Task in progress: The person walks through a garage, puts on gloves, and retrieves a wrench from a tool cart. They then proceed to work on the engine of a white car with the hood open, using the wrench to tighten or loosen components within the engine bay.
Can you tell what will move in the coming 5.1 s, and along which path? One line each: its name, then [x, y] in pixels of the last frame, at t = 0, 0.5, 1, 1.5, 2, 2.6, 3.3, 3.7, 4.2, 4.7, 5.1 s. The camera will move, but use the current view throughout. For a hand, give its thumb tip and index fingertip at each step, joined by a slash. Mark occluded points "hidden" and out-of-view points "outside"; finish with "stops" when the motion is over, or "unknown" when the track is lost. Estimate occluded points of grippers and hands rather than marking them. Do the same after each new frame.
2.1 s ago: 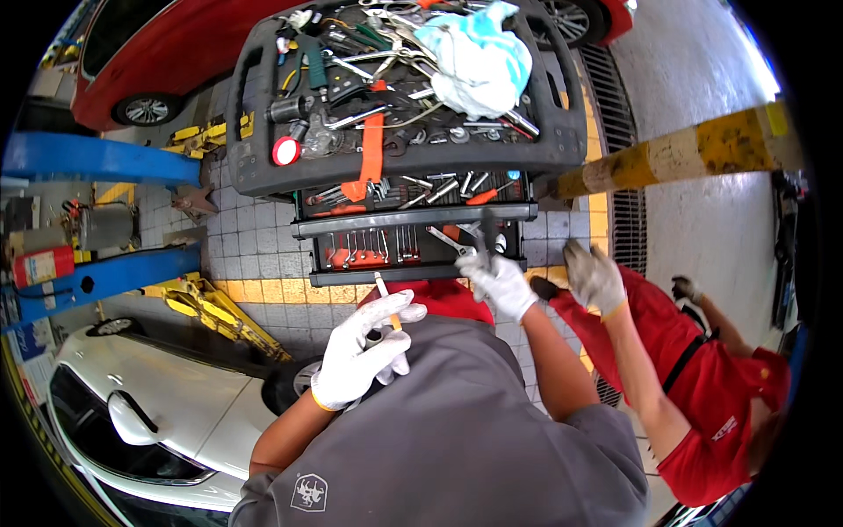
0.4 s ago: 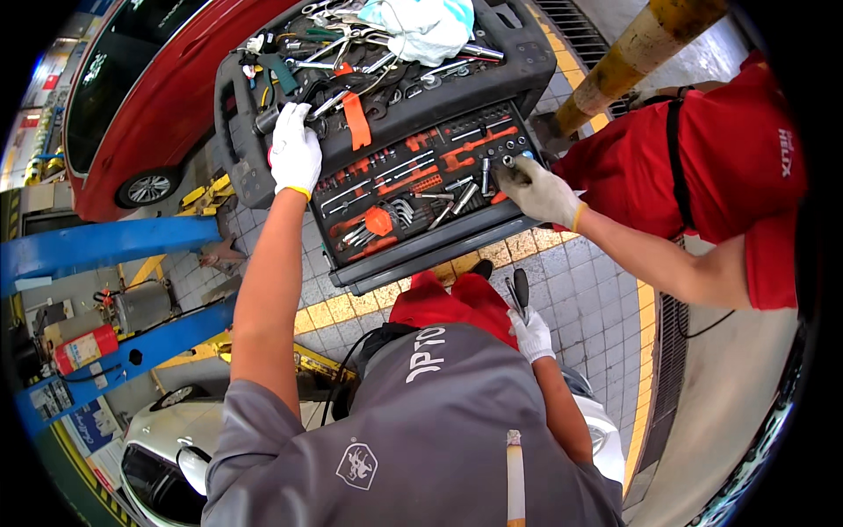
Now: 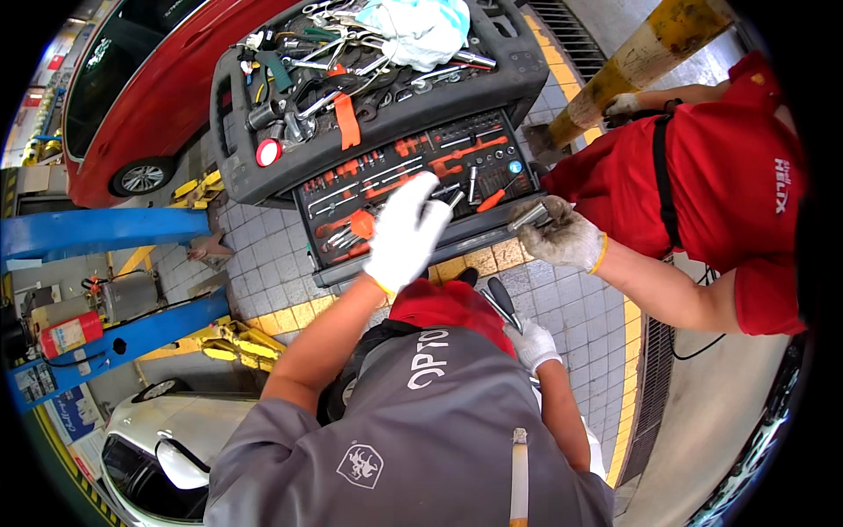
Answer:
black-handled ratchet wrench: [507, 307] [525, 336] [537, 354] [516, 351] [558, 371] [638, 396] [660, 459] [641, 494] outside outside outside
steel socket extension bar: [497, 310] [507, 335] [511, 338] [485, 329] [542, 352] [642, 386] [665, 453] [646, 492] outside outside outside
deep steel socket: [529, 217] [516, 237] [504, 254] [446, 260] [516, 288] [637, 358] [690, 426] [671, 460] [614, 526] outside outside
left hand: [438, 207]/[429, 180] [545, 243]/[545, 227] [491, 219]/[501, 226] [442, 236]/[458, 230] [514, 307]/[534, 280] [641, 372]/[644, 356] [688, 436]/[688, 435] [676, 464]/[668, 464] outside outside outside
right hand: [507, 327]/[514, 325] [514, 362]/[514, 360] [501, 373]/[516, 345] [478, 378]/[491, 336] [524, 382]/[534, 356] [628, 395]/[633, 382] [664, 453]/[664, 447] [651, 486]/[649, 485] outside outside outside

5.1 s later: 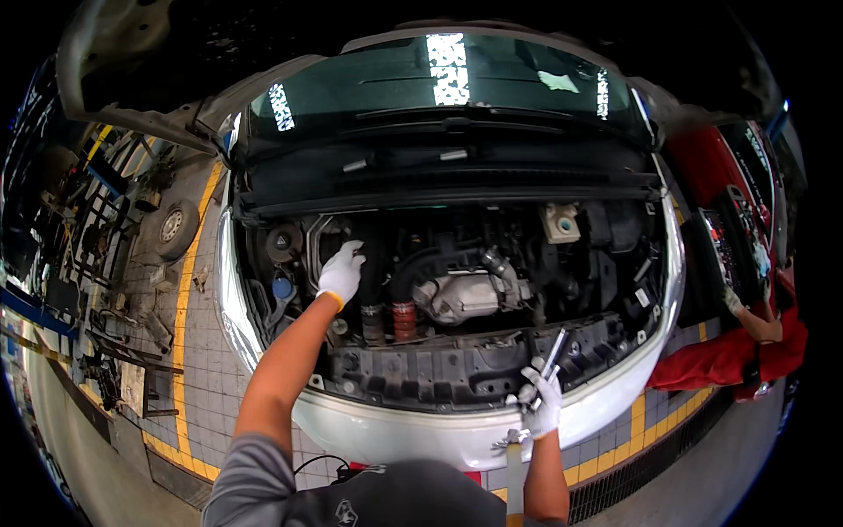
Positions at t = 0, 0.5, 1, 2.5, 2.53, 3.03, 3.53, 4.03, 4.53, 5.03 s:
black-handled ratchet wrench: [556, 361] [560, 362] [556, 364] [501, 355] [499, 355] [501, 355] [500, 358] [494, 359] [487, 359] [436, 281]
steel socket extension bar: [552, 357] [554, 361] [548, 361] [388, 248] [387, 248] [382, 237] [377, 227] hidden hidden hidden
deep steel socket: [357, 252] hidden hidden [350, 241] [348, 241] [347, 247] [368, 228] hidden hidden hidden
left hand: [359, 258]/[357, 245] [395, 234]/[399, 226] [389, 237]/[394, 230] [389, 247]/[396, 236] [391, 248]/[397, 236] [384, 241]/[383, 229] [390, 229]/[392, 225] [403, 224]/[397, 226] [391, 227]/[390, 216] [389, 232]/[393, 226]
right hand: [535, 375]/[536, 360] [541, 382]/[542, 370] [535, 381]/[533, 369] [490, 374]/[490, 364] [489, 374]/[490, 365] [491, 374]/[490, 368] [491, 375]/[491, 369] [486, 380]/[490, 374] [482, 370]/[489, 357] [447, 288]/[433, 285]

